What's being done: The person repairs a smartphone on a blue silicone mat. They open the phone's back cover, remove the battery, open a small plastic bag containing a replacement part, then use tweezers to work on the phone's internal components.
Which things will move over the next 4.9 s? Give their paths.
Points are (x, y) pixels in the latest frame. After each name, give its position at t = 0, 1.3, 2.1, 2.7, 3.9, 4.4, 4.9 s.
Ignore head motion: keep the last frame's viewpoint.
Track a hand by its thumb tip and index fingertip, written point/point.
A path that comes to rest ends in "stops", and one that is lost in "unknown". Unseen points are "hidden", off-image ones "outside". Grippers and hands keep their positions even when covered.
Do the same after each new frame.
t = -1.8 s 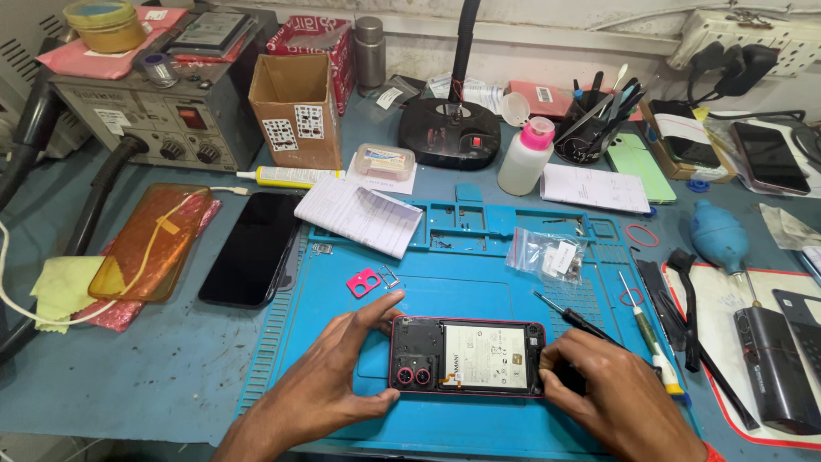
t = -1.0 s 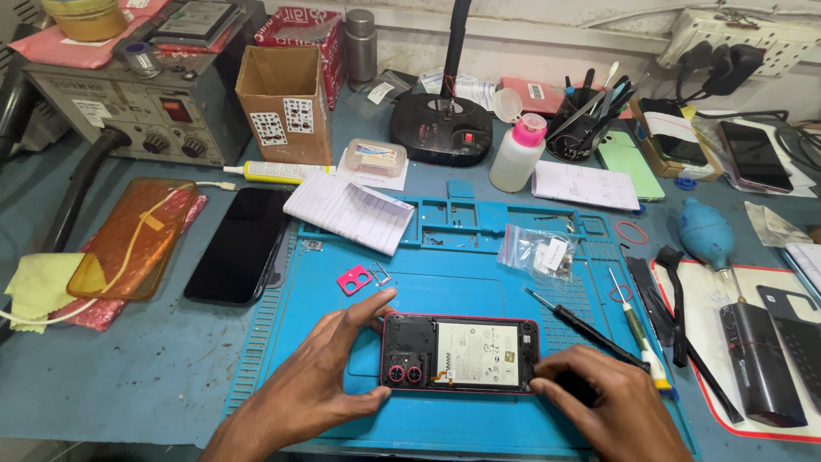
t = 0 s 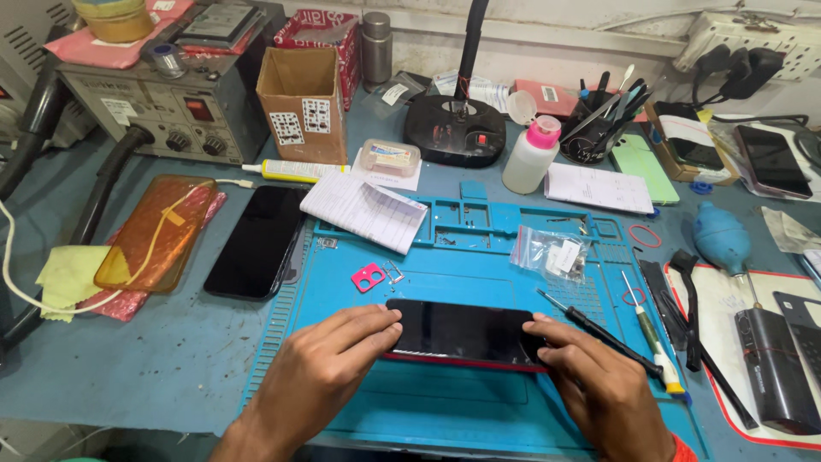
smartphone with exposed battery: (464, 334) (457, 315) (464, 318) (484, 328) (406, 322) stops
red and black phone frame: (464, 359) (457, 315) (465, 308) (484, 329) (415, 317) stops
left hand: (368, 352)/(391, 328) (387, 301)/(389, 259) (388, 322)/(391, 286) (395, 366)/(395, 343) (431, 288)/(367, 238) (435, 291)/(372, 240) (441, 293)/(376, 242)
right hand: (547, 366)/(549, 358) (534, 321)/(531, 283) (534, 330)/(534, 301) (557, 319)/(556, 299) (461, 387)/(440, 362) (463, 383)/(451, 366) (462, 381)/(455, 363)

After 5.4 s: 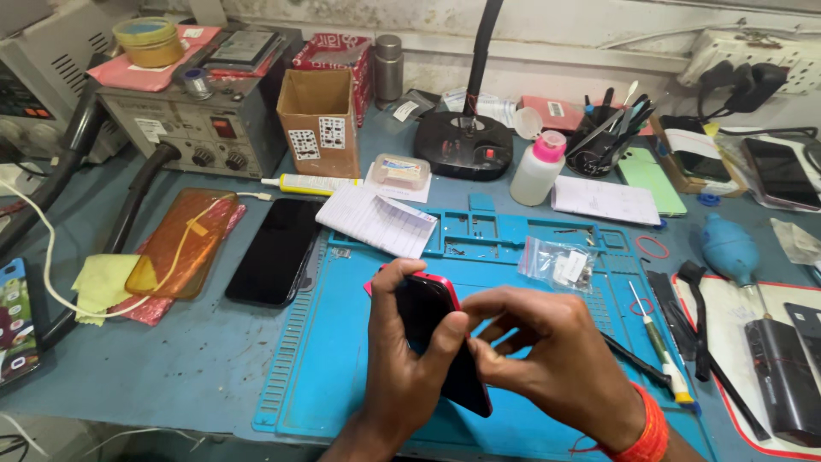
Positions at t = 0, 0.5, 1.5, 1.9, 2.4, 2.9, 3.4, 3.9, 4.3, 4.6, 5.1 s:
smartphone with exposed battery: (443, 341) (464, 338) (474, 370) (467, 376) (480, 398) (462, 399) (413, 384) (434, 390) (452, 395) (454, 343) (501, 351)
red and black phone frame: (455, 327) (465, 325) (475, 348) (467, 356) (480, 385) (456, 387) (411, 374) (433, 385) (452, 395) (454, 336) (505, 345)
left hand: (461, 318)/(421, 268) (503, 355)/(459, 278) (507, 404)/(581, 337) (530, 395)/(597, 358) (493, 398)/(540, 360) (448, 415)/(444, 388) (453, 412)/(443, 396) (447, 416)/(433, 399) (459, 400)/(457, 384) (481, 369)/(467, 328) (530, 385)/(512, 327)
right hand: (468, 347)/(461, 312) (509, 315)/(491, 290) (571, 375)/(542, 315) (582, 386)/(550, 355) (579, 421)/(557, 405) (529, 414)/(508, 404) (434, 396)/(426, 374) (406, 385)/(423, 372) (478, 422)/(466, 357) (515, 385)/(504, 337) (571, 376)/(543, 346)

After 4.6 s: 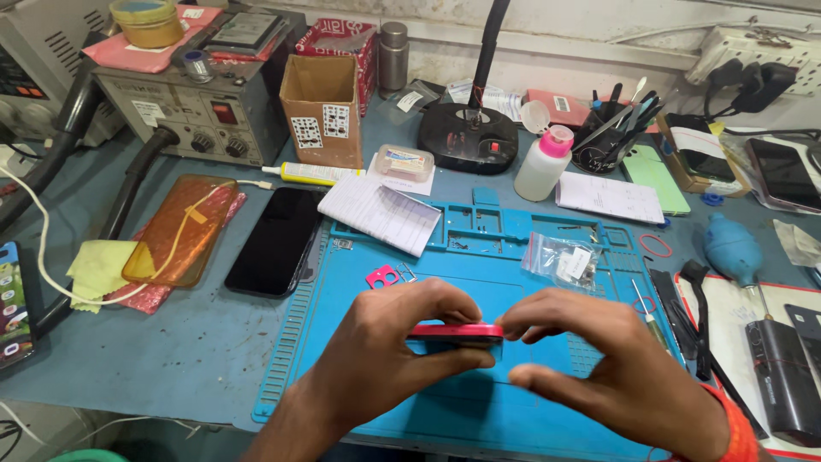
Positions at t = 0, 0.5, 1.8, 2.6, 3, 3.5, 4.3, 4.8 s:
smartphone with exposed battery: (455, 338) (502, 347) (471, 340) (481, 359) (481, 363) (482, 366) (393, 303) (336, 311)
red and black phone frame: (455, 331) (506, 341) (470, 329) (481, 349) (481, 352) (482, 354) (415, 303) (336, 311)
left hand: (483, 365)/(469, 323) (531, 381)/(514, 323) (525, 373)/(503, 312) (465, 363)/(468, 361) (469, 368)/(473, 365) (475, 390)/(478, 364) (386, 275)/(393, 240) (306, 285)/(351, 266)
right hand: (516, 381)/(506, 333) (571, 373)/(545, 343) (498, 374)/(448, 324) (561, 384)/(537, 364) (565, 385)/(540, 368) (558, 390)/(543, 380) (530, 352)/(523, 335) (508, 349)/(519, 337)

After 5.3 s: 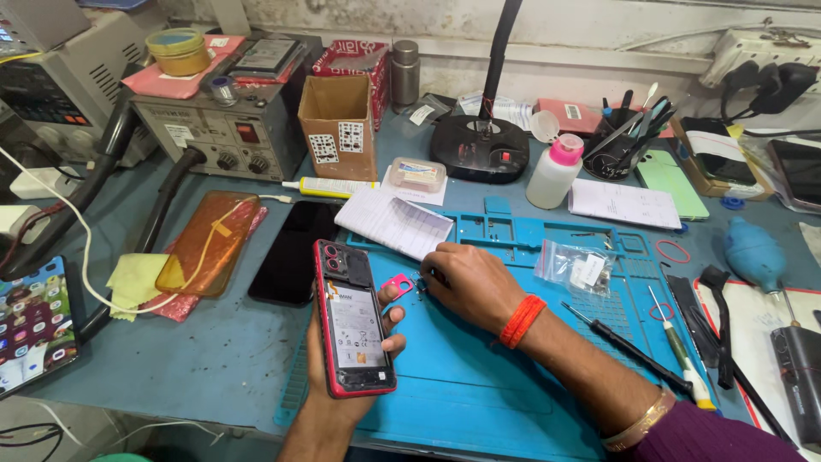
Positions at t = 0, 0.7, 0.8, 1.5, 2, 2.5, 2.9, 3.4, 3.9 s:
smartphone with exposed battery: (354, 318) (444, 355) (450, 358) (443, 364) (436, 368) (439, 372) (439, 373) (443, 374) (447, 369)
red and black phone frame: (354, 318) (444, 355) (450, 358) (443, 364) (436, 368) (443, 370) (445, 370) (458, 369) (459, 366)
left hand: (314, 284)/(366, 273) (387, 309)/(457, 283) (389, 322)/(452, 295) (378, 329)/(431, 295) (383, 333)/(446, 312) (392, 327)/(462, 313) (394, 330)/(455, 310) (407, 324)/(468, 311) (403, 320)/(463, 309)
right hand: (428, 282)/(427, 274) (470, 397)/(482, 326) (456, 437)/(472, 333) (461, 460)/(463, 364) (431, 373)/(430, 352) (436, 373)/(431, 357) (442, 370)/(443, 351) (454, 358)/(453, 334) (471, 356)/(469, 335)

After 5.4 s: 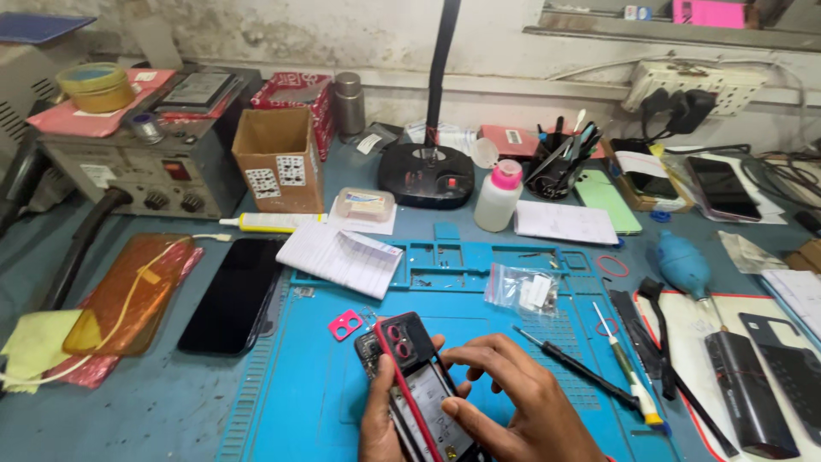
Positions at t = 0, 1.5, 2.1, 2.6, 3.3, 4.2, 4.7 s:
smartphone with exposed battery: (414, 398) (406, 397) (408, 400) (412, 403) (402, 403) (366, 419) (366, 417)
red and black phone frame: (430, 391) (424, 368) (425, 372) (429, 374) (449, 339) (495, 244) (423, 252)
left hand: (378, 358)/(433, 343) (354, 365)/(406, 321) (362, 364)/(415, 322) (364, 364)/(420, 324) (316, 385)/(342, 332) (260, 413)/(303, 351) (261, 407)/(303, 347)
right hand: (450, 410)/(447, 361) (409, 390)/(404, 379) (408, 384)/(405, 373) (406, 385)/(403, 375) (484, 378)/(469, 315) (547, 256)/(540, 248) (468, 249)/(463, 246)

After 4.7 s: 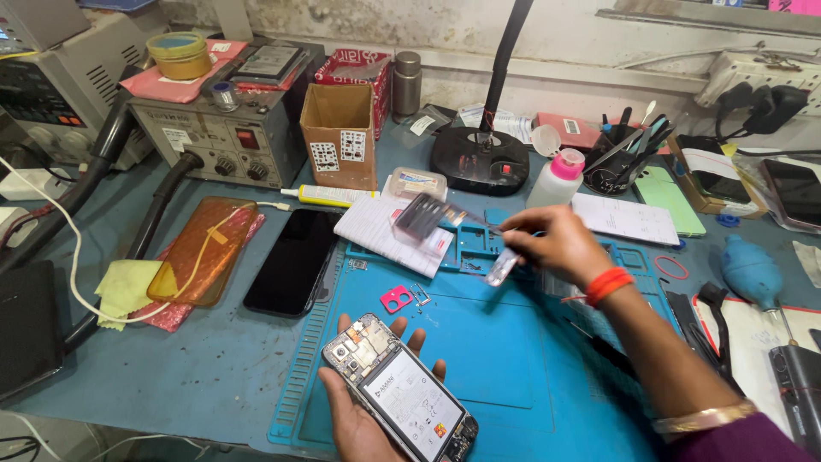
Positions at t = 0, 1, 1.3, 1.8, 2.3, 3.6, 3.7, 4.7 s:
smartphone with exposed battery: (400, 389) (402, 389) (402, 390) (469, 397) (464, 401) (466, 406) stops
red and black phone frame: (464, 237) (439, 241) stops
left hand: (307, 368)/(344, 317) (309, 367)/(345, 315) (310, 365)/(347, 310) (408, 325)/(461, 294) (406, 331)/(456, 301) (408, 336)/(450, 303) stops
right hand: (510, 238)/(505, 235) (429, 278)/(434, 237) (447, 278)/(453, 225) (523, 375)/(516, 353) (504, 381)/(494, 361) (496, 373)/(491, 358) (490, 367)/(493, 356) (482, 368)/(499, 340)

